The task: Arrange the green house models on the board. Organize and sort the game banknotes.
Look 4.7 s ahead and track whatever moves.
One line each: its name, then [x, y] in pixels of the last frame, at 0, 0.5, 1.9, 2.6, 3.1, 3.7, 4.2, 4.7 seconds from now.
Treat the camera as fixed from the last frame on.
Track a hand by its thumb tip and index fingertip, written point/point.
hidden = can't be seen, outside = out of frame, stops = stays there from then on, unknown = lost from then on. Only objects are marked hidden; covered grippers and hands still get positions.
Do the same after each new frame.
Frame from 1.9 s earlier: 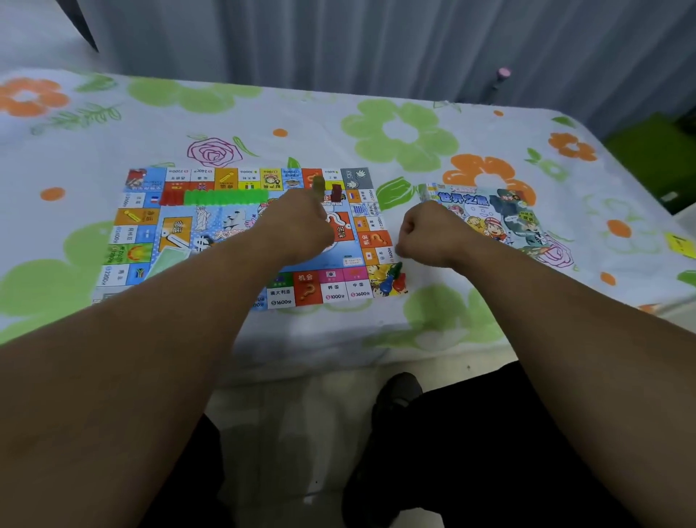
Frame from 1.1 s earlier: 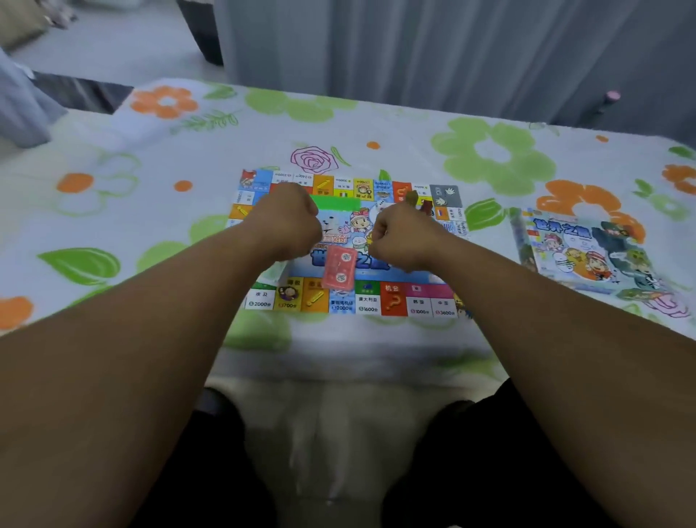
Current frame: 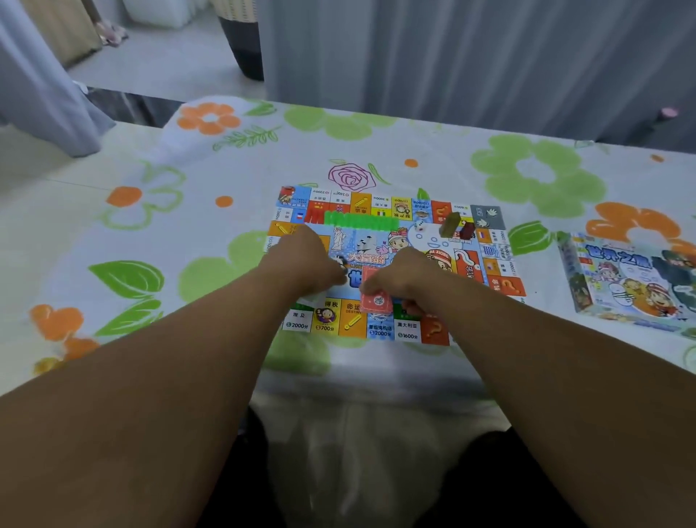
stack of mixed game cards: [376, 292] [376, 292] [373, 289] [382, 248] [367, 246] [394, 252] [387, 258] [389, 257]
red game card: hidden hidden hidden hidden hidden [426, 240] [438, 267] [439, 268]
left hand: [343, 273]/[315, 252] [320, 280]/[302, 254] [315, 253]/[284, 219] [358, 230]/[346, 226] [372, 236]/[379, 237] [398, 239]/[404, 240] [392, 246]/[396, 245] [392, 254]/[390, 249]
right hand: [360, 287]/[386, 282] [361, 287]/[386, 284] [357, 295]/[383, 275] [367, 249]/[381, 248] [366, 249]/[383, 254] [420, 251]/[429, 250] [435, 273]/[454, 265] [437, 273]/[457, 261]

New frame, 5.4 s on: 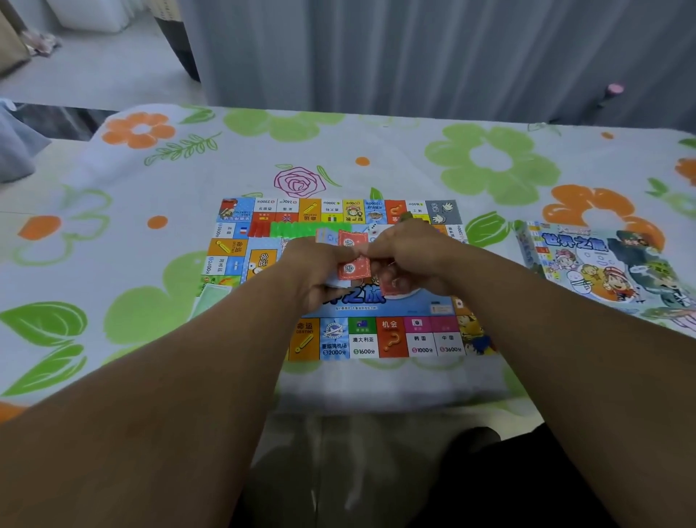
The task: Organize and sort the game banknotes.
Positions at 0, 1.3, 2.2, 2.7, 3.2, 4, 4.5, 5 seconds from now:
stack of mixed game cards: [334, 259] [322, 263] [302, 269] [310, 261] [303, 269] [305, 266] [286, 261] [273, 267]
red game card: [353, 255] [394, 292] stops
pale blue game card: [328, 242] [333, 261] [348, 276] [351, 285] hidden hidden hidden hidden
pale blue game card: hidden hidden [304, 269] [319, 258] [343, 266] [355, 278] [357, 293] [357, 293]
yellow game card: hidden hidden hidden hidden [303, 269] [306, 265] [305, 254] [310, 276]
left hand: [358, 252]/[347, 253] [339, 258]/[336, 259] [305, 255]/[317, 249] [323, 256]/[319, 253] [311, 249]/[316, 249] [304, 263]/[305, 249] [301, 256]/[297, 256] [270, 252]/[280, 250]
right hand: [357, 250]/[370, 265] [342, 255]/[356, 269] [355, 276]/[373, 268] [333, 237]/[342, 260] [352, 262]/[365, 272] [355, 254]/[371, 253] [315, 255]/[322, 261] [320, 273]/[332, 267]

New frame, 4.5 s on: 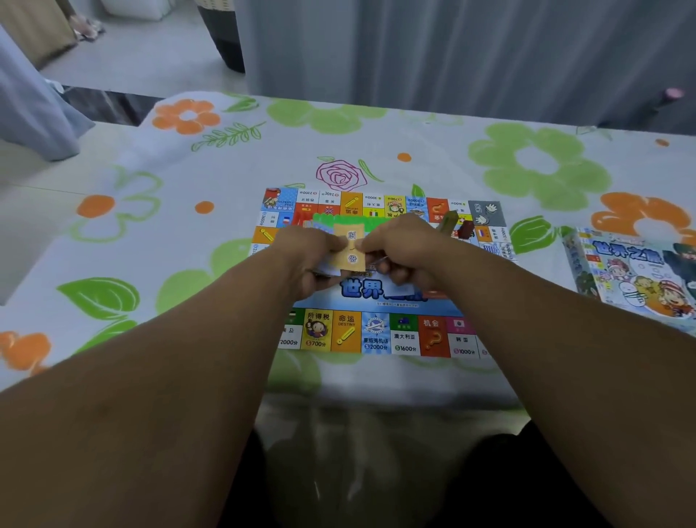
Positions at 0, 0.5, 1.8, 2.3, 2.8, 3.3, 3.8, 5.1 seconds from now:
stack of mixed game cards: [329, 253] [318, 258] [350, 256] [350, 251] [326, 255] [338, 251] [322, 257] [352, 258]
yellow game card: [350, 247] [352, 269] [353, 283] [353, 283] hidden hidden hidden hidden
pale blue game card: hidden [319, 257] [395, 274] [396, 288] stops
yellow game card: hidden hidden [352, 255] [358, 248] [354, 270] [355, 284] [355, 284] hidden
yellow game card: hidden hidden hidden hidden [326, 254] [343, 247] [358, 257] [356, 285]
pale blue game card: hidden hidden hidden hidden hidden hidden [322, 257] [395, 263]
left hand: [345, 249]/[340, 248] [316, 243]/[327, 241] [346, 248]/[350, 238] [351, 244]/[347, 239] [321, 238]/[334, 235] [347, 247]/[339, 240] [328, 239]/[335, 241] [356, 246]/[364, 241]
right hand: [359, 248]/[365, 255] [362, 267]/[374, 262] [401, 264]/[419, 259] [367, 251]/[375, 258] [361, 267]/[379, 274] [357, 243]/[362, 256] [369, 257]/[377, 264] [401, 262]/[417, 267]

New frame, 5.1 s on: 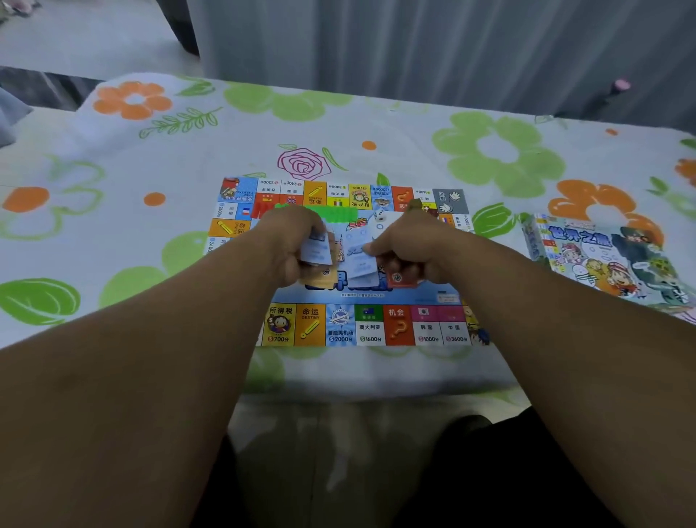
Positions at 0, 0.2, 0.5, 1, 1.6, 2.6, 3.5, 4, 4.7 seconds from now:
stack of mixed game cards: [315, 249] [319, 250] [323, 248] [320, 248] [316, 248] [287, 248] [312, 250] [314, 247] [285, 249]
pale blue game card: [359, 253] [361, 262] [363, 273] [363, 273] hidden hidden hidden hidden hidden
pale blue game card: [315, 249] [319, 250] [329, 243] [348, 237] [361, 264] [363, 279] [363, 279] hidden hidden
yellow game card: hidden hidden hidden [322, 251] [317, 246] [319, 259] [321, 276] stops
pale blue game card: hidden hidden hidden hidden hidden [288, 247] [354, 241] [363, 265] [363, 276]
left hand: [319, 237]/[328, 232] [314, 243]/[322, 234] [331, 245]/[324, 237] [338, 232]/[334, 235] [311, 245]/[315, 229] [283, 238]/[293, 231] [319, 232]/[324, 230] [310, 245]/[310, 229] [291, 231]/[296, 229]
right hand: [366, 252]/[381, 257] [367, 256]/[384, 260] [362, 240]/[376, 241] [353, 241]/[367, 247] [368, 254]/[384, 248] [322, 259]/[343, 264] [361, 238]/[375, 248] [366, 252]/[391, 237] [335, 246]/[345, 252]

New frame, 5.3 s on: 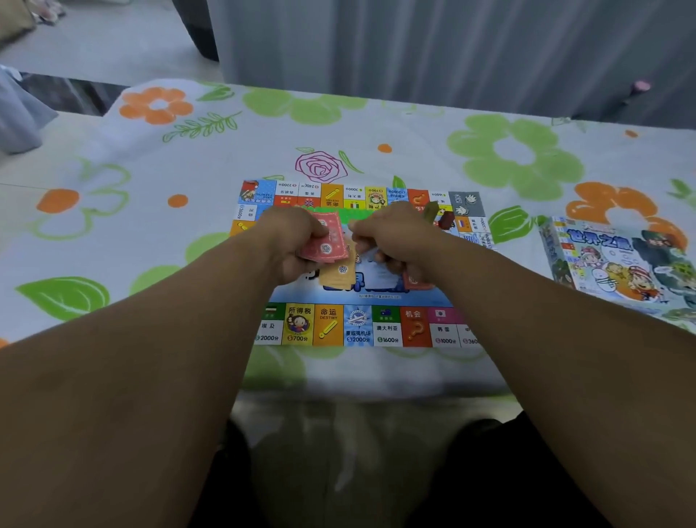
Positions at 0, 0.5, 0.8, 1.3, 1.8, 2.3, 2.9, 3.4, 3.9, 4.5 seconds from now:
stack of mixed game cards: [322, 242] [351, 248] [359, 247] [366, 247] [365, 252] [369, 250] [338, 251] [349, 246] [361, 249] [366, 249]
red game card: [325, 237] [396, 237] [418, 260] [421, 278] [421, 278] hidden hidden hidden hidden hidden
red game card: hidden [352, 248] [360, 246] [382, 241] [411, 250] [417, 267] [419, 277] [419, 277] [419, 277] hidden
pale blue game card: hidden hidden hidden [361, 253] [367, 252] [374, 247] [387, 250] [384, 276] stops
red game card: hidden hidden hidden hidden hidden hidden [340, 251] [357, 243] [411, 242] [421, 266]
left hand: [325, 236]/[321, 224] [362, 232]/[362, 231] [360, 236]/[368, 231] [383, 243]/[379, 238] [372, 241]/[378, 237] [374, 249]/[373, 240] [346, 235]/[351, 232] [351, 242]/[347, 233] [369, 238]/[373, 236] [362, 248]/[369, 235]
right hand: [353, 226]/[359, 237] [403, 238]/[414, 241] [424, 257]/[433, 261] [402, 238]/[409, 250] [417, 251]/[428, 258] [422, 255]/[440, 247] [391, 250]/[404, 258] [387, 237]/[398, 243] [414, 244]/[422, 246] [421, 249]/[437, 249]

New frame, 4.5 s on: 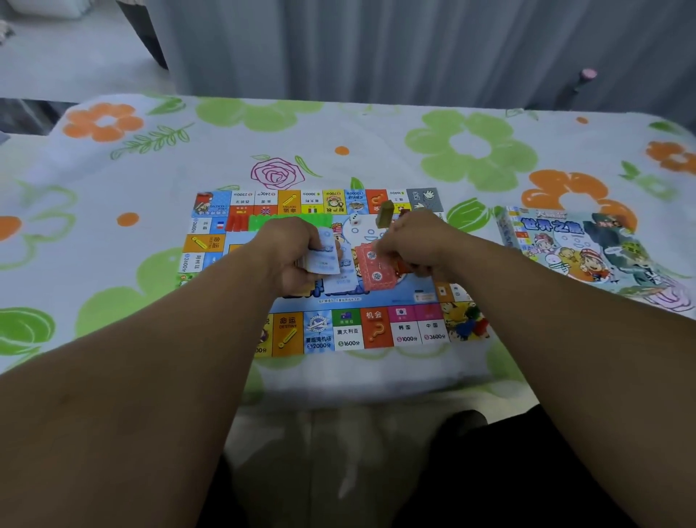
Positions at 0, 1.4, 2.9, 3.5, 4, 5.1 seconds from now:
stack of mixed game cards: [321, 254] [296, 252] [258, 254] [266, 254] [283, 250] [307, 245]
red game card: [375, 267] [375, 281] stops
pale blue game card: [322, 253] [339, 280] [339, 280] [339, 280] [339, 280] hidden
yellow game card: hidden [300, 248] [302, 243] [297, 270] [298, 284] [298, 284]
pale blue game card: hidden hidden [258, 254] [267, 251] [306, 239] [339, 278]
red game card: hidden hidden hidden hidden [282, 254] [328, 238]
left hand: [317, 253]/[323, 239] [302, 252]/[298, 241] [261, 236]/[267, 233] [258, 248]/[261, 235] [302, 240]/[294, 236] [328, 237]/[323, 239]
right hand: [377, 249]/[392, 248] [315, 243]/[324, 250] [307, 245]/[320, 249] [311, 252]/[320, 256] [314, 237]/[323, 242] [336, 240]/[345, 242]

